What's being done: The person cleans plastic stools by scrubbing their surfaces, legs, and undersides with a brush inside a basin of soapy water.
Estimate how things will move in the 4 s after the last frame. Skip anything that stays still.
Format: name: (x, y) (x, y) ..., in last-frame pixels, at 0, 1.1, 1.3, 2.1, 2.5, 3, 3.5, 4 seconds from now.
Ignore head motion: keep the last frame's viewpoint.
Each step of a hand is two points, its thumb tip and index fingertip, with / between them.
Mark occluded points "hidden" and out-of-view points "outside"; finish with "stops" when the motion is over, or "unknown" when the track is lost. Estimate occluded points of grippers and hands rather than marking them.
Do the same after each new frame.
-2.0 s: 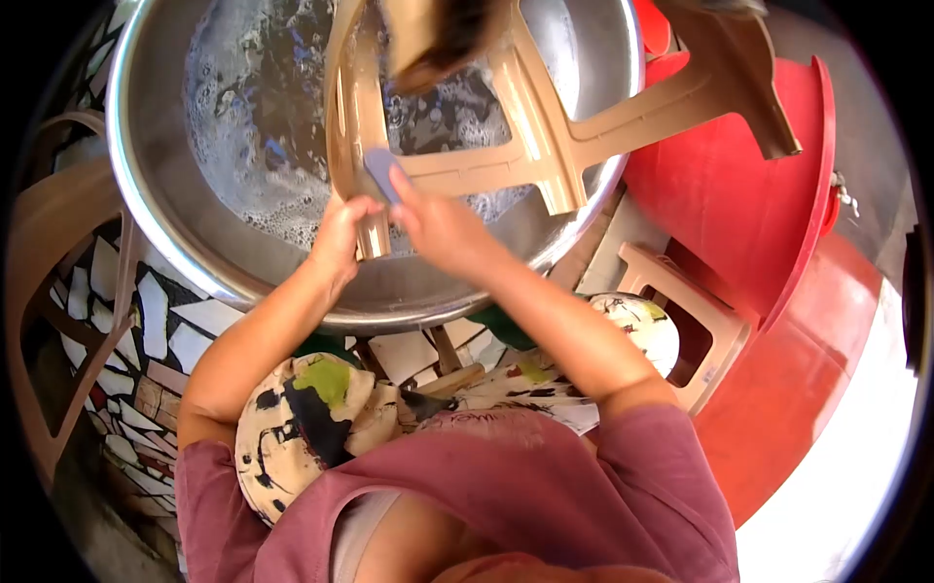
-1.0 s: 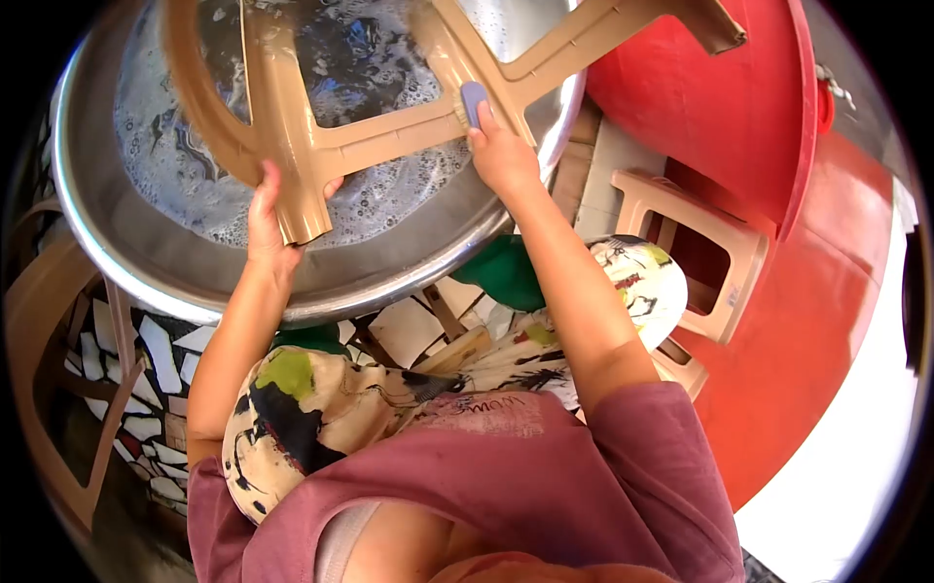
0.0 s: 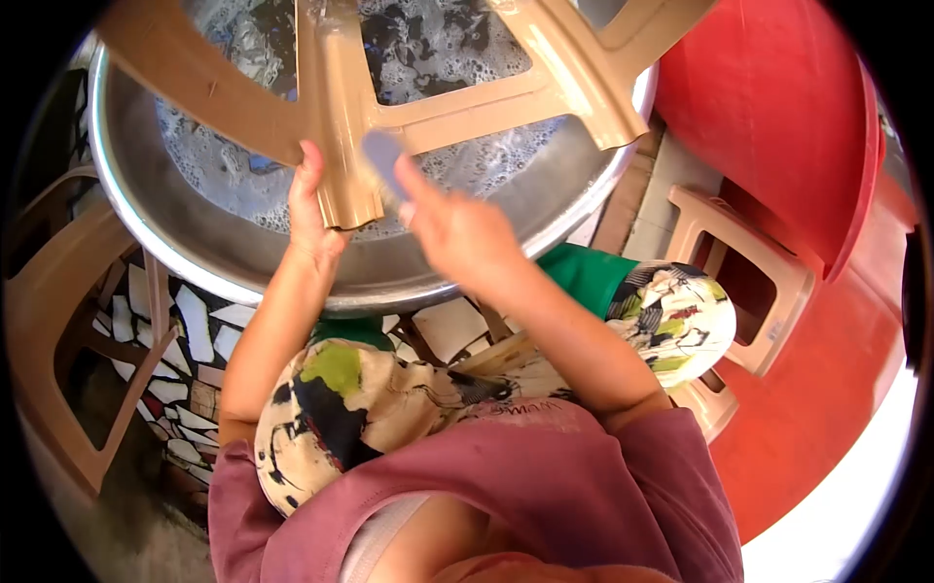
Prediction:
tan plastic stool: (409, 73) outside outside outside (394, 11) (355, 65) (393, 115) (435, 114)
purple scrub brush: (394, 175) (399, 52) (388, 49) (340, 21) (338, 50) (344, 171) (367, 219) (398, 203)
left hand: (302, 138)/(353, 115) (337, 140)/(379, 132) (343, 146)/(382, 139) (340, 134)/(394, 135) (315, 137)/(393, 134) (282, 149)/(353, 139) (289, 151)/(362, 131) (293, 144)/(359, 128)
right hand: (408, 214)/(406, 166) (380, 59)/(392, 30) (373, 49)/(377, 26) (323, 20)/(333, 3) (329, 51)/(334, 26) (345, 188)/(348, 144) (362, 228)/(377, 186) (417, 231)/(402, 194)

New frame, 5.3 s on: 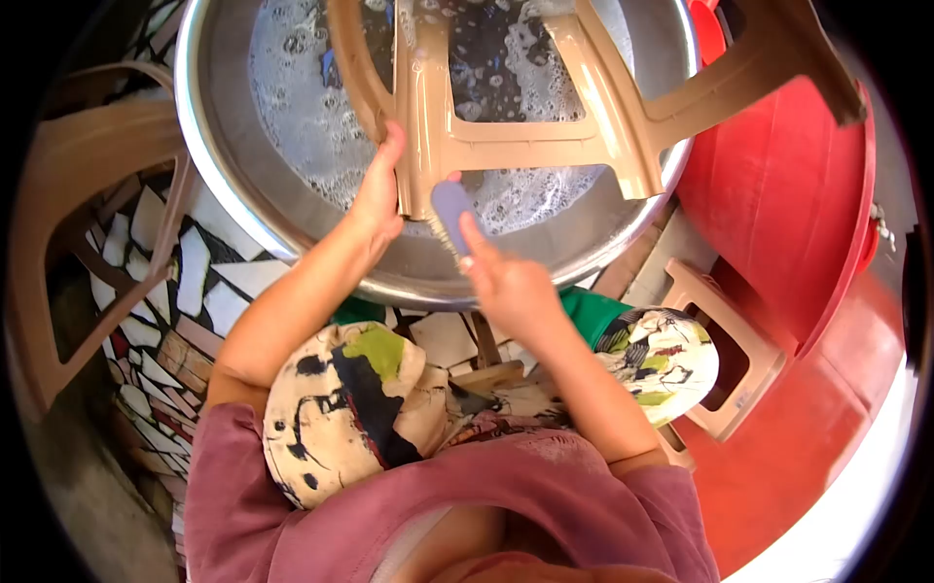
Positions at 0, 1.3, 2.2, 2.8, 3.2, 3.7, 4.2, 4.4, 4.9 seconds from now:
tan plastic stool: (562, 87) (491, 100) (491, 110) (500, 106) (501, 98) (512, 89) (491, 69) (503, 46) (467, 31)
purple scrub brush: (460, 233) (498, 170) (510, 173) (556, 162) (533, 173) (375, 121) (499, 160) (540, 160) (533, 169)
left hand: (390, 117)/(438, 127) (416, 123)/(421, 84) (422, 165)/(420, 109) (403, 147)/(422, 106) (360, 121)/(411, 106) (352, 137)/(387, 102) (328, 120)/(405, 106) (324, 100)/(402, 86) (325, 93)/(414, 76)
right hand: (469, 261)/(468, 215) (506, 206)/(503, 165) (515, 198)/(507, 167) (539, 180)/(539, 152) (527, 179)/(528, 151) (391, 164)/(381, 126) (503, 187)/(501, 152) (548, 194)/(552, 151) (515, 217)/(568, 138)

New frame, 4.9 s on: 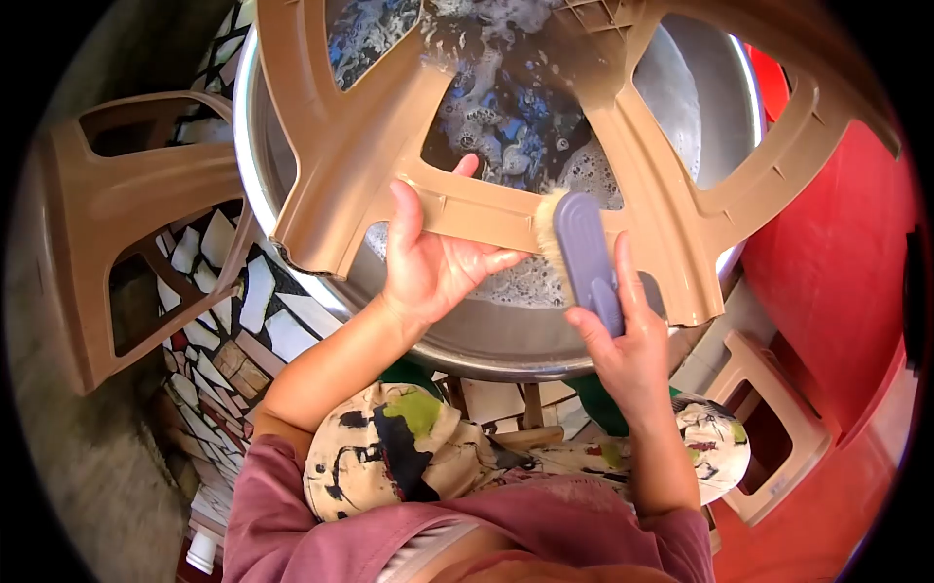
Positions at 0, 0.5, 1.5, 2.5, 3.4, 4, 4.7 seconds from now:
tan plastic stool: (525, 124) (552, 126) (572, 160) (630, 85) (646, 147) stops
purple scrub brush: (587, 270) (625, 261) (732, 280) (735, 378) (741, 419) (722, 420) (710, 419)
left hand: (386, 180)/(476, 160) (461, 218)/(467, 151) (389, 180)/(420, 166) (537, 252)/(603, 218) (766, 429)/(751, 383) (749, 359)/(735, 343) (757, 387)/(744, 325)
right hand: (565, 317)/(625, 238) (588, 296)/(636, 234) (769, 303)/(720, 228) (756, 380)/(718, 384) (754, 423)/(721, 417) (740, 423)/(705, 427) (737, 418)/(691, 429)

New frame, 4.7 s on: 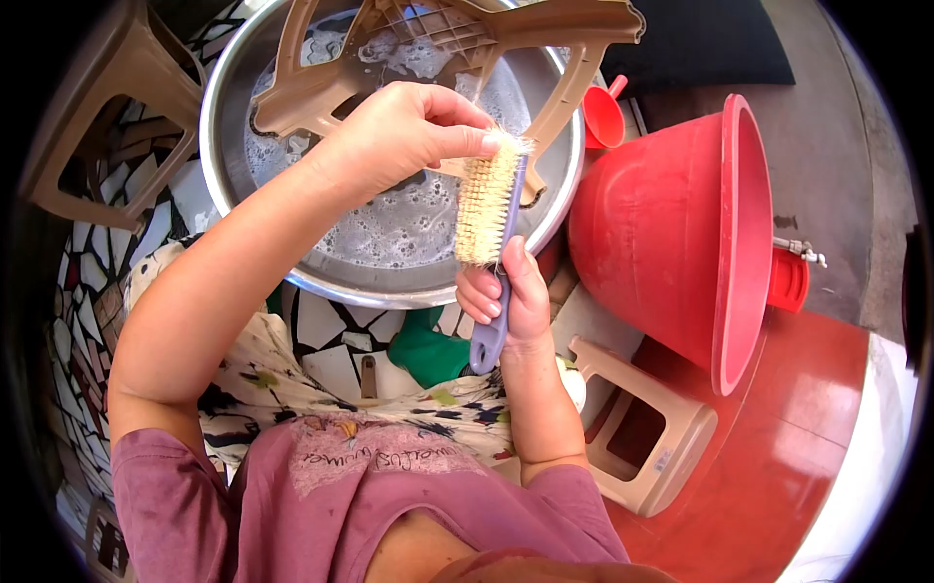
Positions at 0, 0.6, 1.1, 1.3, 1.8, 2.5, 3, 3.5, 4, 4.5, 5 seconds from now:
purple scrub brush: (493, 233) (530, 227) (516, 228) (512, 229) (536, 221) (534, 223) (534, 225) (511, 223) (524, 221) (509, 225) (490, 223)
left hand: (494, 140)/(487, 131) (453, 68)/(452, 94) (492, 127)/(469, 150) (503, 165)/(473, 177) (467, 87)/(459, 112) (499, 192)/(468, 201) (457, 53)/(462, 79) (511, 145)/(481, 174) (450, 51)/(444, 79) (518, 155)/(479, 183) (469, 77)/(458, 113)
right hand: (524, 236)/(476, 245) (561, 223)/(521, 234) (542, 233)/(505, 240) (543, 233)/(495, 242) (563, 225)/(520, 225) (554, 227)/(515, 231) (560, 230)/(525, 232) (514, 234)/(494, 210) (533, 229)/(508, 219) (513, 236)/(492, 214) (486, 242)/(486, 203)

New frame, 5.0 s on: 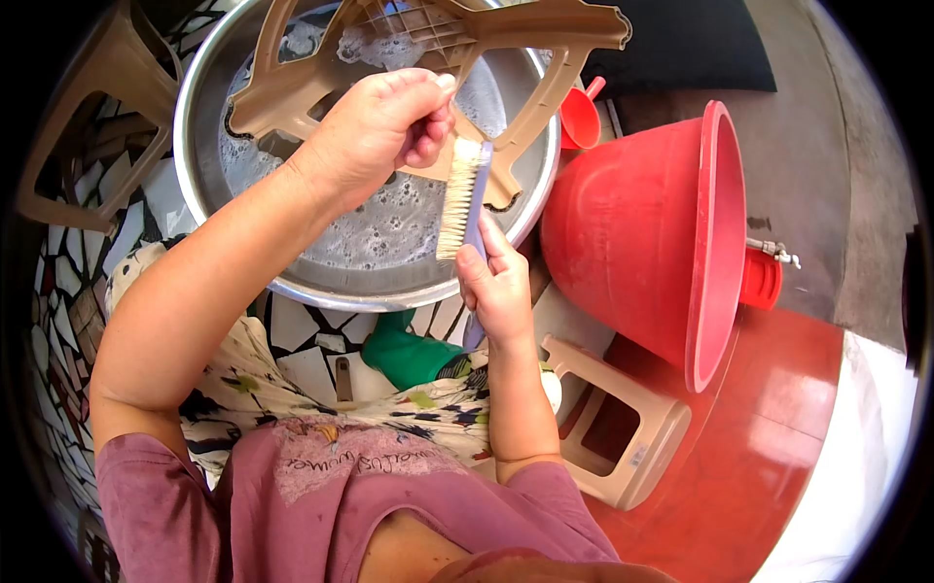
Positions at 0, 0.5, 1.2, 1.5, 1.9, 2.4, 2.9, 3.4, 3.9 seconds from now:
purple scrub brush: (467, 226) (485, 227) (507, 231) (496, 235) (512, 237) (495, 240) (508, 238) stops
left hand: (450, 83)/(439, 118) (469, 132)/(447, 159) (489, 148)/(453, 170) (489, 142)/(463, 169) (434, 25)/(436, 54) (420, 7)/(432, 26) (492, 135)/(472, 137) (477, 138)/(467, 158) (485, 129)/(479, 158)
right hand: (463, 245)/(463, 206) (498, 230)/(481, 239) (536, 238)/(502, 239) (527, 241)/(486, 242) (545, 250)/(495, 246) (529, 250)/(485, 251) (536, 249)/(497, 248) stops

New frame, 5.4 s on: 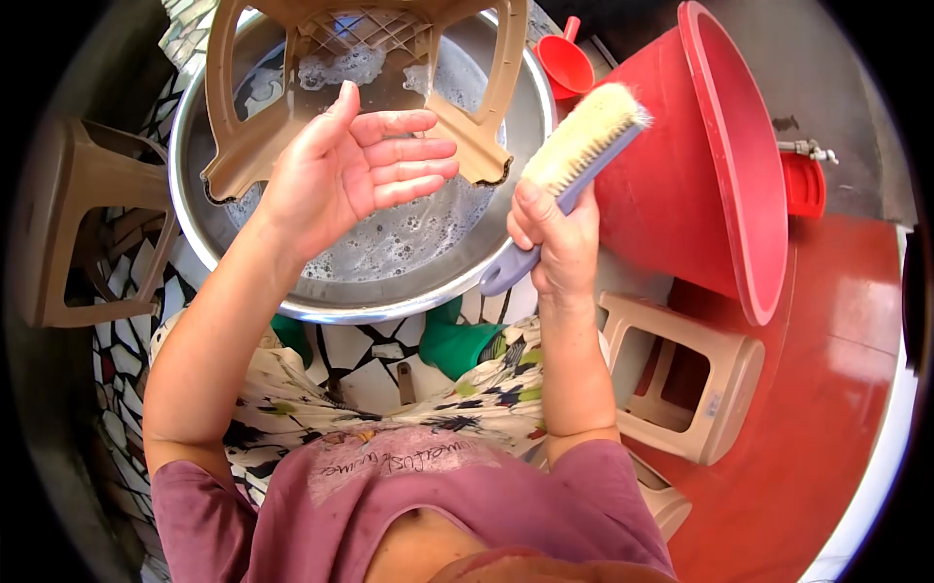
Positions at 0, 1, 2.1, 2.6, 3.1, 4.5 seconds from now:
purple scrub brush: (571, 172) (575, 165) (571, 169) (550, 172) (517, 191) (514, 200)
left hand: (346, 79)/(436, 120) (379, 95)/(440, 138) (394, 107)/(432, 172) (447, 214)/(467, 113) (438, 189)/(437, 176) (360, 88)/(373, 114)
right hand: (523, 185)/(547, 150) (504, 157)/(515, 159) (508, 164)/(515, 151) (491, 177)/(503, 158) (483, 208)/(478, 173) (492, 217)/(486, 171)

